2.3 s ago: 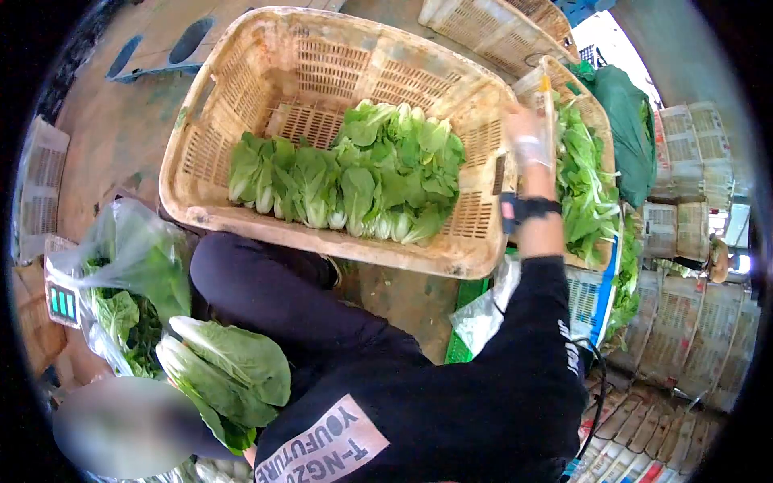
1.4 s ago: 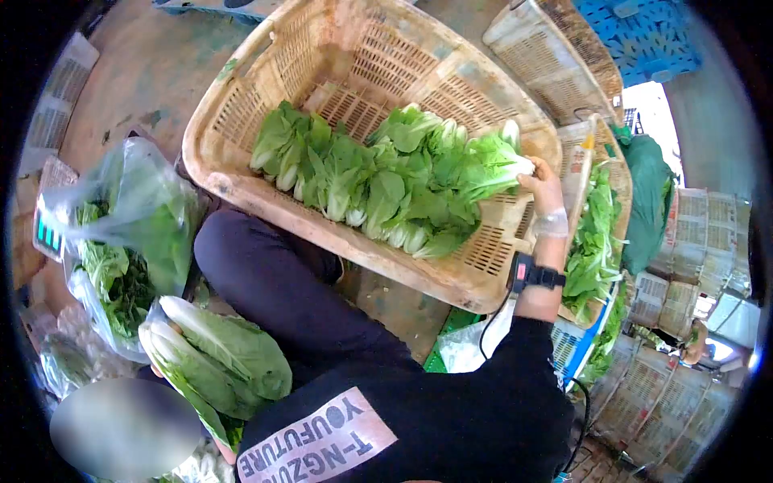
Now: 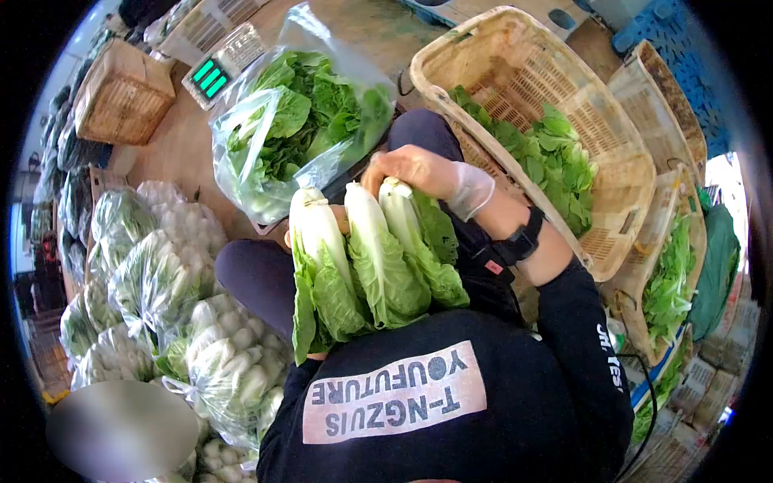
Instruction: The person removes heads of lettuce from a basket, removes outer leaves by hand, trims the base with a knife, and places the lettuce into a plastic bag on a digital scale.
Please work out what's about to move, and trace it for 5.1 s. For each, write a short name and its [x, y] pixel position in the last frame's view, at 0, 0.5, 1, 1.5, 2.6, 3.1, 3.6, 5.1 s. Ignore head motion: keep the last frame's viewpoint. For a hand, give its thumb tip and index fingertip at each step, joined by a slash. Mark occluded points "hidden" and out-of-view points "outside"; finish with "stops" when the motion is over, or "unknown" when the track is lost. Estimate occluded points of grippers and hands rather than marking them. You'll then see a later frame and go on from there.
bunch of lettuce heads: [368, 260] [379, 249] [369, 257] [380, 249] [401, 230] [405, 225] [418, 227] [261, 138]
left hand: [311, 228]/[355, 209] [321, 223]/[362, 206] [331, 218]/[371, 207] [331, 211]/[371, 200] [347, 175]/[381, 162] [346, 196]/[382, 192] [363, 185]/[386, 178] [257, 150]/[282, 137]
right hand: [376, 156]/[371, 186] [404, 151]/[422, 147] [394, 156]/[391, 164] [418, 173]/[422, 176] [431, 154]/[429, 160] [476, 143]/[479, 145] [598, 179]/[602, 174] [282, 144]/[250, 127]

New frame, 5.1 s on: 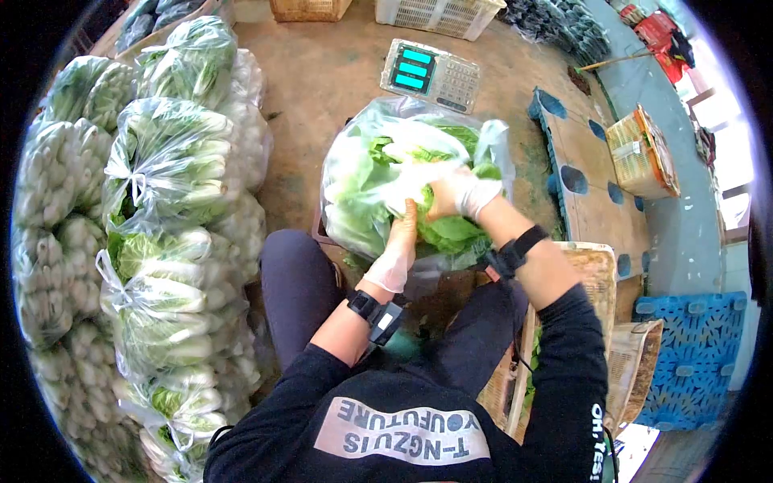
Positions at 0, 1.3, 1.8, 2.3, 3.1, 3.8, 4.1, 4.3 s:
bunch of lettuce heads: [417, 187] [430, 189] [448, 181] [425, 173] [425, 195] stops
clear plastic bag of lettuce: [414, 181] [430, 189] [449, 193] [444, 183] [429, 200] stops
left hand: [408, 196]/[422, 198] [425, 212]/[437, 167] [448, 225]/[474, 182] [440, 222]/[463, 191] [403, 189]/[394, 138] [407, 220]/[418, 191] [410, 191]/[409, 175] [423, 182]/[433, 177]
right hand: [430, 217]/[418, 167] [559, 202]/[548, 208] [623, 199]/[581, 176] [598, 204]/[582, 189] [559, 242]/[575, 225] [458, 351]/[451, 326] [568, 358]/[566, 350] [560, 382]/[554, 384]

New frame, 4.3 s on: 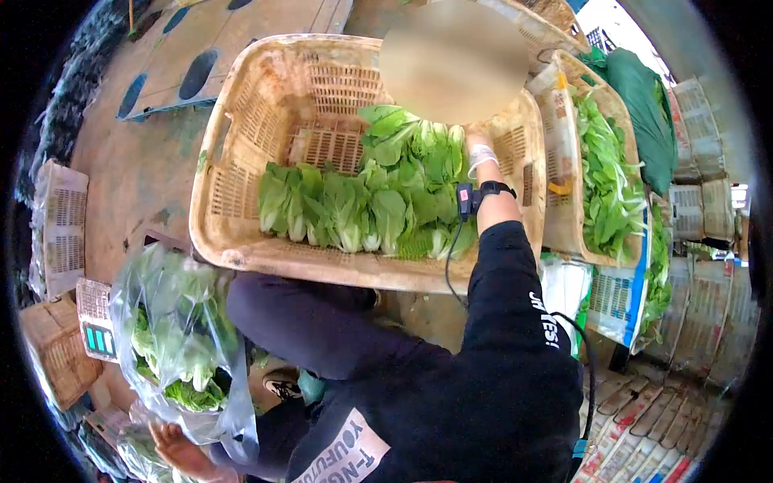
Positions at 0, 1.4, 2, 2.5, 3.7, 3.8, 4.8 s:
lettuce head: hidden [365, 366] [330, 383] [335, 391] [317, 395] [324, 389] [319, 287]
outer lettuce leaf: hidden hidden [416, 351] [423, 344] [452, 370] [444, 373] hidden
left hand: [156, 441]/[151, 415] [365, 360]/[361, 306] [291, 355]/[313, 322] [312, 363]/[351, 326] [345, 393]/[349, 354] [353, 387]/[356, 346] [292, 235]/[298, 218]
right hand: [456, 127]/[459, 132] [365, 285]/[358, 272] [324, 323]/[323, 305] [341, 311]/[332, 301] [374, 351]/[359, 339] [374, 357]/[355, 333] [441, 104]/[445, 106]

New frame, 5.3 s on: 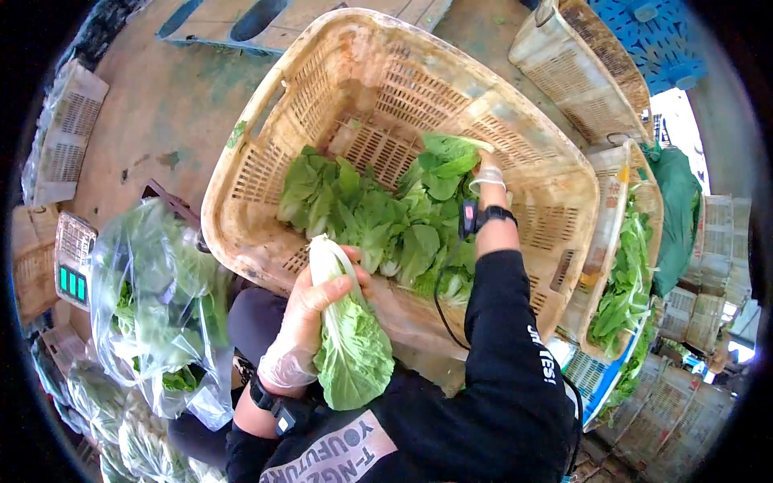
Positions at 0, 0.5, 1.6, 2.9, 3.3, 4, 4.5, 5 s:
lettuce head: [348, 326] [351, 368] [290, 468] [305, 452] [317, 450] [325, 441] [362, 447] [367, 451]
lettuce head: [453, 163] [444, 319] [434, 450] [360, 422] [364, 433] [374, 408] [403, 439] [397, 435]
outer lettuce leaves: hidden hidden [474, 449] [432, 405] [427, 442] [440, 413] [449, 457] [526, 419]
left hand: [350, 277]/[355, 252] [376, 344]/[354, 303] [312, 472]/[320, 425] [276, 448]/[312, 381] [331, 446]/[319, 386] [335, 419]/[354, 386] [395, 434]/[373, 394] [405, 449]/[418, 411]
right hand: [476, 146]/[474, 148] [484, 289]/[472, 254] [435, 418]/[431, 397] [374, 367]/[356, 369] [363, 425]/[347, 392] [350, 394]/[352, 374] [390, 436]/[379, 412] [521, 395]/[518, 375]

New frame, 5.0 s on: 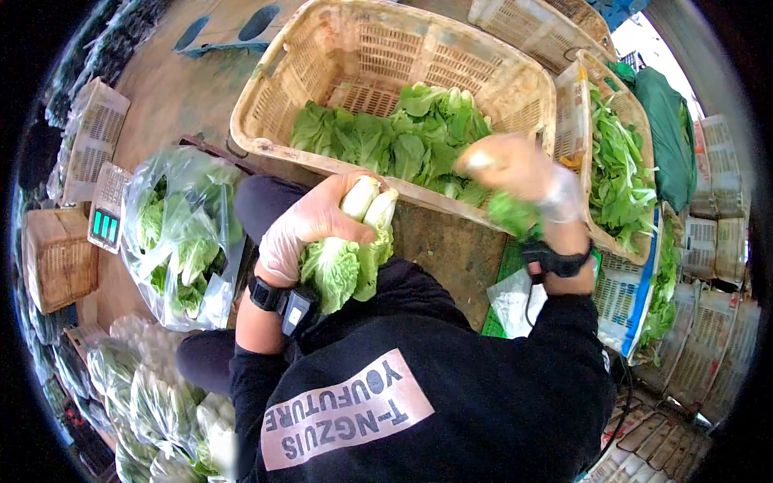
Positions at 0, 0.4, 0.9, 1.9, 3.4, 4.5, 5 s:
lettuce head: [341, 245] [370, 230] [325, 210] [461, 263] [452, 288] [460, 288] [464, 288]
lettuce head: [374, 235] [401, 212] [348, 187] [444, 274] [492, 271] [497, 274] [501, 277]
knife: hidden hidden hidden [500, 388] [492, 295] [497, 289] [498, 286]
left hand: [378, 233]/[386, 191] [399, 203]/[394, 152] [308, 230]/[332, 131] [482, 239]/[475, 218] [474, 294]/[485, 260] [482, 295]/[484, 265] [486, 293]/[492, 264]
right hand: [485, 166]/[475, 150] [539, 146]/[545, 126] [321, 236]/[351, 133] [457, 367]/[458, 366] [489, 315]/[503, 310] [492, 310]/[507, 304] [495, 304]/[508, 301]

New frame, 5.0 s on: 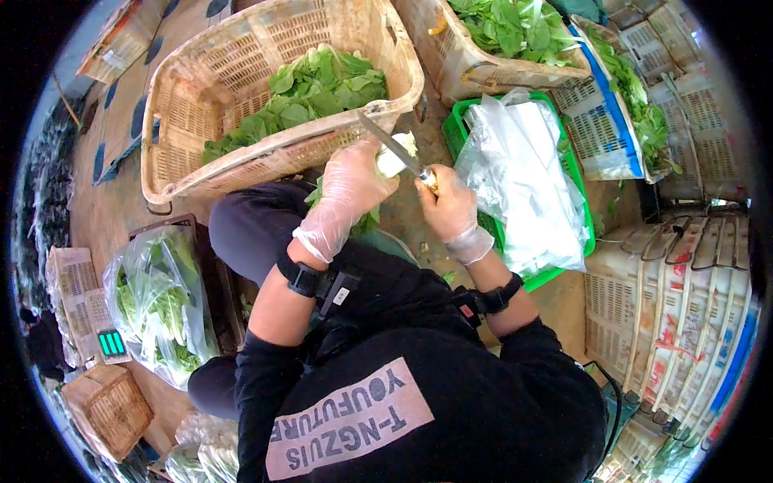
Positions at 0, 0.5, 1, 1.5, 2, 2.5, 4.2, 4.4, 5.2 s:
lettuce head: [372, 181] [380, 180] [382, 197] [368, 184] [361, 190] [367, 191] [172, 234] [134, 256] [209, 313]
lettuce head: [402, 146] [406, 148] [401, 186] [384, 176] [377, 172] [391, 160] [168, 222] [129, 244] [202, 288]
knife: [400, 153] [403, 145] [453, 164] [576, 315] hidden hidden hidden hidden hidden
pair of lettuce heads: hidden hidden hidden hidden hidden [319, 73] [295, 26] [234, 43] [192, 262]
left hand: [397, 171]/[385, 141] [402, 177]/[398, 137] [403, 203]/[408, 157] [390, 183]/[382, 141] [383, 191]/[375, 150] [391, 193]/[389, 150] [147, 230]/[166, 218] [110, 261]/[128, 229] [188, 311]/[192, 254]
right hand: [422, 178]/[433, 166] [420, 176]/[433, 165] [457, 189]/[464, 192] [570, 309]/[576, 311] [528, 277]/[535, 281] [521, 274]/[522, 273] [306, 4]/outside outside [192, 253]/[173, 205]

